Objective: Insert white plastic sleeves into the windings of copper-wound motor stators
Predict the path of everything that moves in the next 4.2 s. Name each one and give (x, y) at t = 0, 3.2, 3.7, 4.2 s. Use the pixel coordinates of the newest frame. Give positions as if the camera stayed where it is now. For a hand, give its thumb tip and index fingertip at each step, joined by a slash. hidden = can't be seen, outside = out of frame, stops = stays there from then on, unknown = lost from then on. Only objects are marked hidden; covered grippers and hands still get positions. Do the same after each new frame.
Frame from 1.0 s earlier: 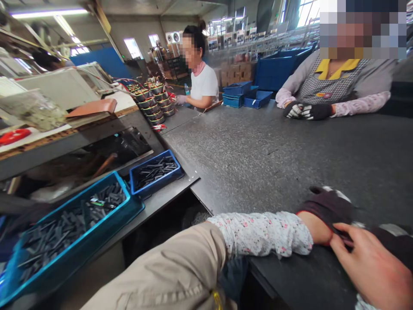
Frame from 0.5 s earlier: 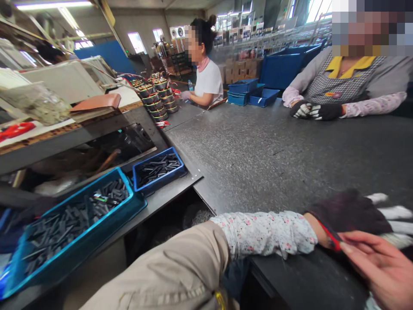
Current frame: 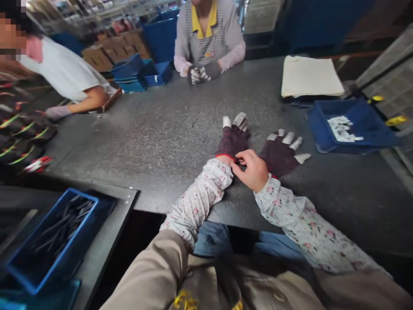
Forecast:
right hand: (233, 161)/(235, 158) (234, 155)/(235, 148) (222, 167)/(223, 163) (221, 158)/(221, 159)

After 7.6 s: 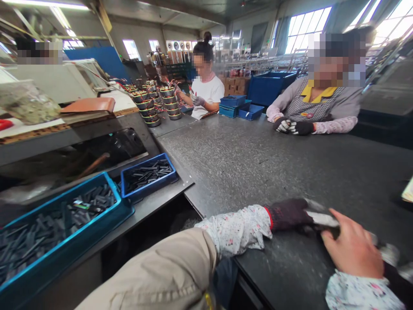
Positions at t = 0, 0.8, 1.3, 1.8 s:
right hand: (325, 225)/(325, 211) (318, 242)/(313, 235) outside unknown

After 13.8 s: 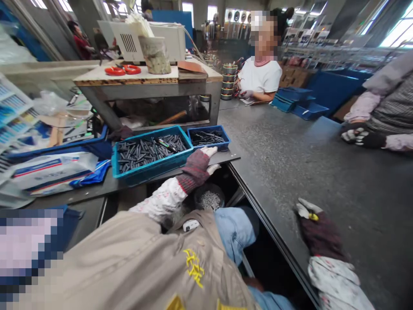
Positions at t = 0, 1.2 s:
small blue tray of black sleeves: (208, 137) (185, 108)
small yellow-handled tool: (312, 216) (202, 173)
left hand: (215, 164)/(214, 148) (180, 127)/(176, 123)
right hand: (300, 204)/(297, 200) (202, 171)/(198, 156)

